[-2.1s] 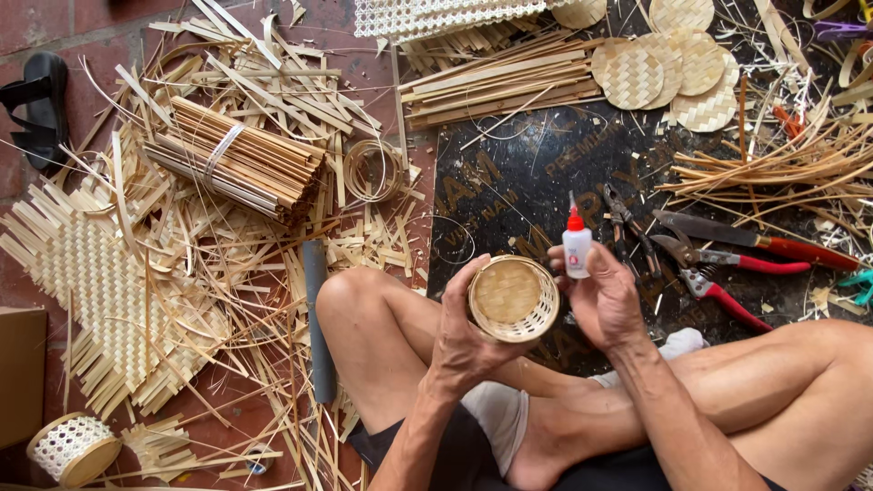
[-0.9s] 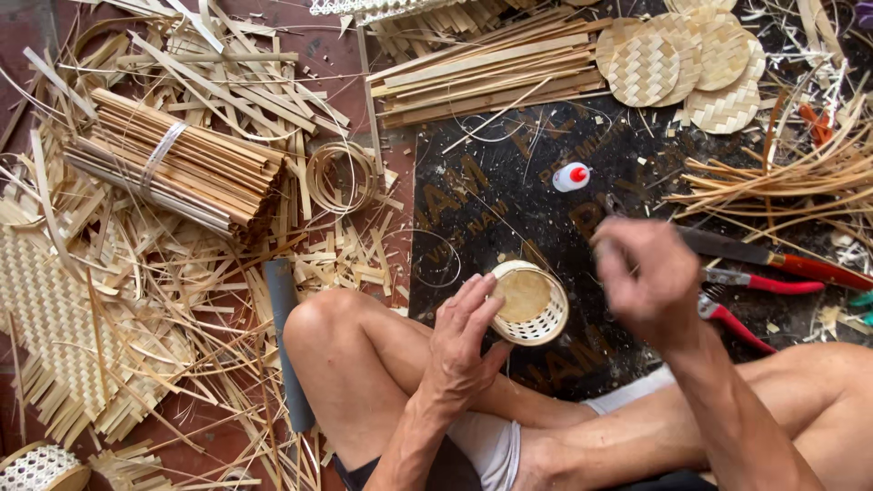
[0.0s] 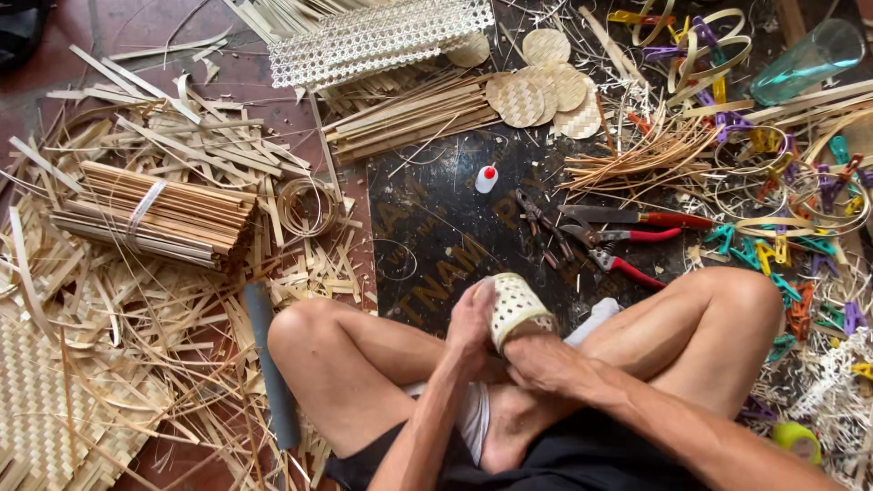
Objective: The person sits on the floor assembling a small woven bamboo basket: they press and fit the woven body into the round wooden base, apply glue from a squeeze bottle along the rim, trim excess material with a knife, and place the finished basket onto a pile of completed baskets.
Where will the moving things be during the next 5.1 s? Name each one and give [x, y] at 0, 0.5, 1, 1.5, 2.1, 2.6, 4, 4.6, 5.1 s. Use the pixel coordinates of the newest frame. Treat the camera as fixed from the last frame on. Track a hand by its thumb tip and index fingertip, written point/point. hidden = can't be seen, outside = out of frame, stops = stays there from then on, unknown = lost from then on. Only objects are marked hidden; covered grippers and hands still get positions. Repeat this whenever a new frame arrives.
small woven bamboo basket: [518, 311] [523, 324] [524, 329] [521, 329] [520, 331] [522, 331] [505, 356] [505, 362] [506, 364]
left hand: [486, 287]/[493, 289] [501, 285]/[501, 298] [498, 289]/[502, 305] [495, 288]/[501, 305] [495, 290]/[499, 309] [491, 317]/[485, 292] [505, 397]/[498, 336] [492, 408]/[494, 343] [492, 411]/[496, 345]
right hand: [517, 367]/[523, 360] [505, 351]/[486, 335] [511, 349]/[495, 337] [516, 347]/[503, 335] [515, 350]/[506, 340] [515, 359]/[508, 350] [501, 391]/[498, 385] [497, 402]/[496, 399] [499, 411]/[497, 409]

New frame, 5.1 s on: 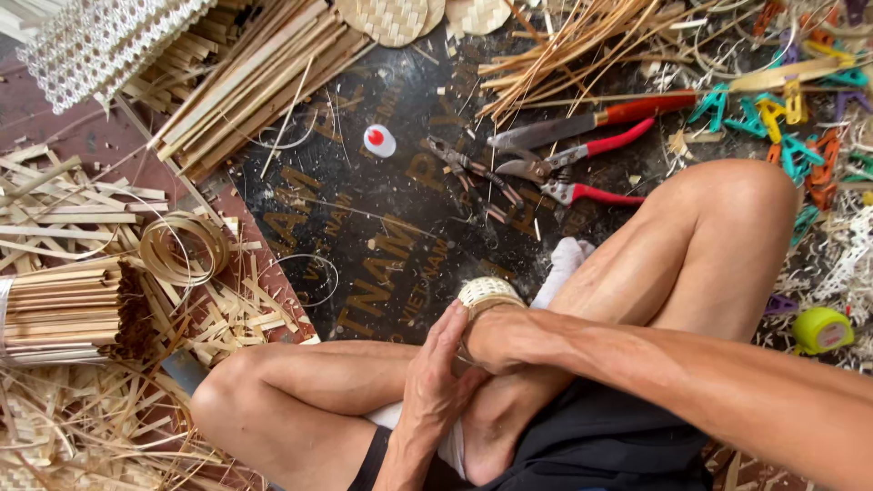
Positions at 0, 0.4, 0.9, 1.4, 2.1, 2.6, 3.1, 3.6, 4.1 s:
small woven bamboo basket: [488, 308] [492, 327] [477, 328] [451, 311] [421, 285] [418, 277] [426, 267] [435, 261] [444, 273]
left hand: [482, 368]/[464, 307] [490, 382]/[460, 321] [480, 386]/[441, 334] [469, 365]/[457, 354] [452, 322]/[441, 307] [453, 299]/[437, 283] [469, 284]/[458, 275] [477, 279]/[467, 271] [468, 289]/[462, 290]
right hand: [496, 352]/[495, 348] [544, 337]/[521, 313] [531, 352]/[507, 318] [494, 342]/[477, 308] [469, 310]/[446, 280] [467, 301]/[442, 274] [476, 289]/[453, 260] [489, 284]/[458, 248] [512, 260]/[488, 238]

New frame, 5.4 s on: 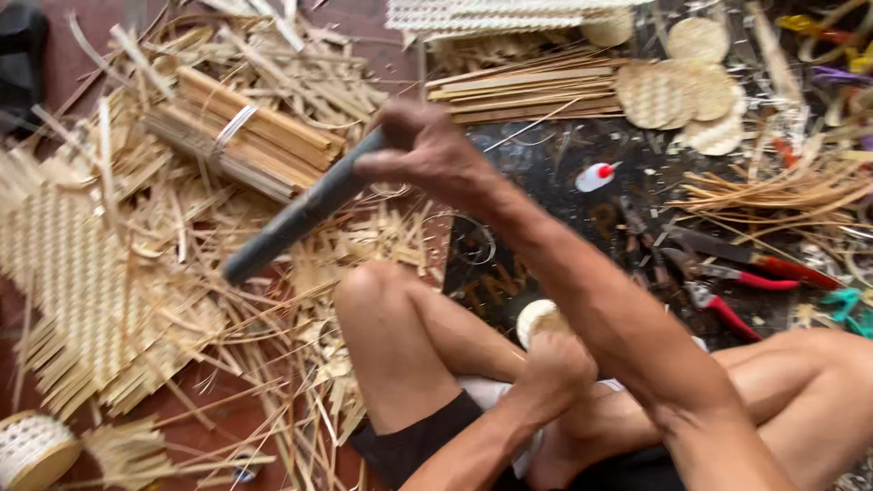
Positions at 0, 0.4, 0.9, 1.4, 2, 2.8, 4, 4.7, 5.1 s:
small woven bamboo basket: [543, 327] [534, 324] [535, 318] [548, 329] [528, 335] [536, 329] [538, 326] [529, 329] [524, 326]
grey plastic pipe: [314, 202] [776, 370] [655, 355] [728, 344] [451, 287] stops
knife with red wooden handle: [753, 259] [753, 259] [753, 259] [753, 259] [753, 259] [731, 368] [647, 328] [692, 352] [690, 359]
left hand: [583, 347]/[573, 354] [564, 344]/[558, 350] [575, 338]/[565, 337] [561, 362]/[555, 367] [544, 361]/[535, 369] [563, 350]/[550, 360] [560, 353]/[551, 364] [545, 361]/[541, 363] [546, 349]/[545, 345]
right hand: [340, 162]/[348, 140] outside [708, 405]/[716, 376] [766, 426]/[795, 395] [589, 225]/[593, 222] [679, 357]/[694, 339] [617, 329]/[624, 318] [651, 339]/[655, 321] [649, 352]/[665, 332]

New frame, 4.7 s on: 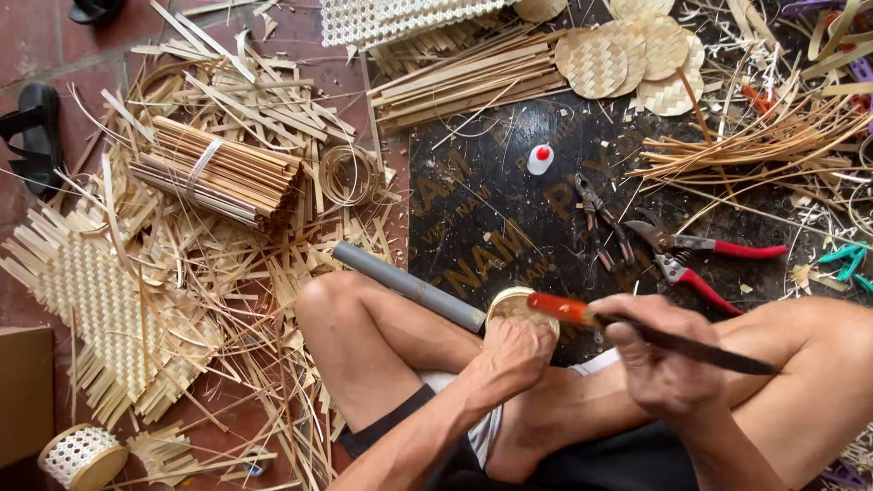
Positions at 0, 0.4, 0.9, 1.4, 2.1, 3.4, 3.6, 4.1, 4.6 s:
small woven bamboo basket: [521, 315] [518, 312] [514, 307] [520, 312] [534, 310] [539, 314] [535, 329] [542, 357] [547, 349]
knife with red wooden handle: [641, 331] [636, 338] [627, 336] [553, 330] [558, 292] [688, 340] [733, 416] [641, 442] [577, 397]
left hand: [539, 346]/[536, 349] [542, 334]/[542, 330] [531, 342]/[528, 326] [546, 342]/[539, 338] [564, 334]/[559, 328] [556, 346]/[551, 353] [550, 369]/[547, 354] [531, 417]/[527, 329] [539, 412]/[533, 325]
right hand: [607, 320]/[610, 300] [605, 334]/[617, 311] [604, 332]/[612, 307] [542, 331]/[540, 319] [546, 304]/[553, 299] [641, 352]/[633, 332] [783, 447]/[760, 410] [661, 449]/[650, 420] [562, 386]/[565, 365]

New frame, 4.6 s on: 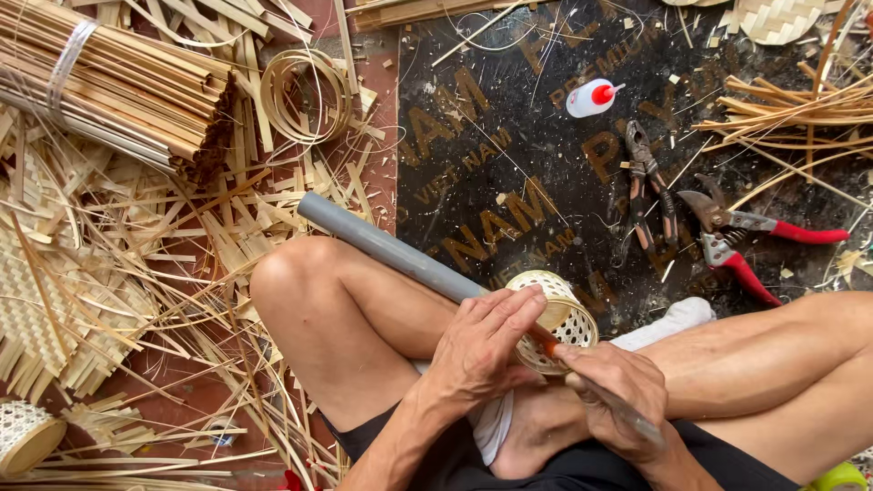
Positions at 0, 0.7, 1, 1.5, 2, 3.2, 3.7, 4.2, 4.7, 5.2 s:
small woven bamboo basket: [551, 321] [554, 313] [555, 309] [556, 304] [550, 303] [557, 314] [551, 343] [494, 346] [506, 351] [507, 356]
glue bottle with red cap: [591, 98] [591, 98] [591, 98] [591, 98] [591, 98] [613, 110] [729, 324] [648, 424] [623, 418] [627, 415]
knife with red wooden handle: [589, 386] [618, 358] [614, 359] [611, 363] [743, 346] [857, 217] stops
left hand: [535, 383]/[540, 297] [536, 364]/[541, 281] [533, 355]/[543, 273] [536, 342]/[545, 265] [531, 346]/[538, 262] [551, 366]/[565, 279] [543, 411]/[564, 345] [457, 374]/[450, 312] [491, 400]/[447, 328] [506, 405]/[462, 337]
right hand: [574, 374]/[580, 353] [595, 355]/[597, 334] [597, 352]/[597, 334] [585, 336]/[601, 328] [719, 317]/[716, 300] [558, 111]/[591, 70] [664, 311]/[699, 268] [628, 419]/[659, 375] [592, 400]/[629, 372] [599, 401]/[632, 376]

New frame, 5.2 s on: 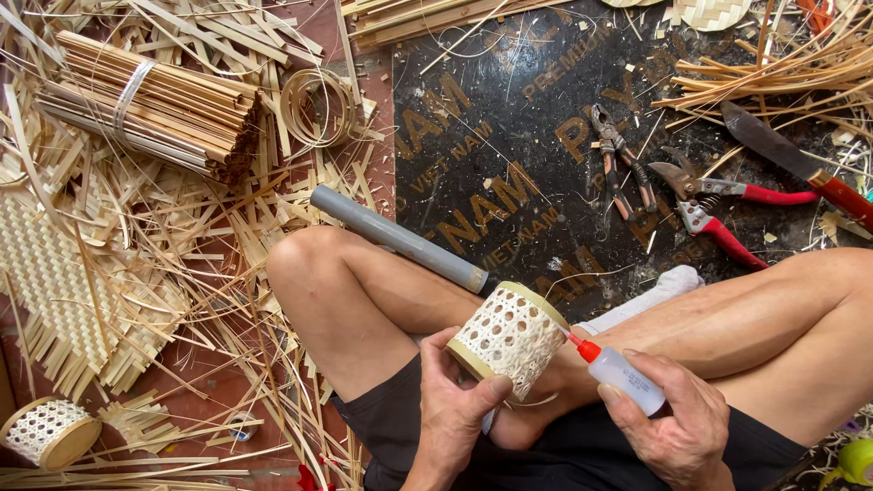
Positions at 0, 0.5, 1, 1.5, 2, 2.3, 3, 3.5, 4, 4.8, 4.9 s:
small woven bamboo basket: [509, 340] [512, 343] [510, 336] [524, 344] [524, 342] [554, 351] [573, 363] [603, 373] [635, 399] [609, 331] [599, 285]
glue bottle with red cap: [621, 375] [624, 378] [640, 383] [626, 368] [643, 372] [645, 369] [682, 379] [732, 385] [749, 399] [792, 364] [793, 354]
left hand: [507, 381]/[468, 329] [528, 389]/[474, 339] [546, 394]/[462, 331] [561, 400]/[498, 351] [546, 403]/[524, 355] [568, 406]/[588, 389] [599, 434]/[617, 408] [542, 398]/[646, 416] [578, 419]/[665, 426] [657, 412]/[684, 368] [598, 337]/[631, 269]
right hand: [605, 384]/[634, 354] [608, 383]/[636, 355] [619, 381]/[649, 356] [607, 374]/[634, 345] [619, 371]/[644, 347] [625, 375]/[651, 347] [660, 381]/[679, 354] [717, 388]/[736, 358] [733, 406]/[747, 372] [783, 372]/[785, 349] [788, 364]/[783, 343]

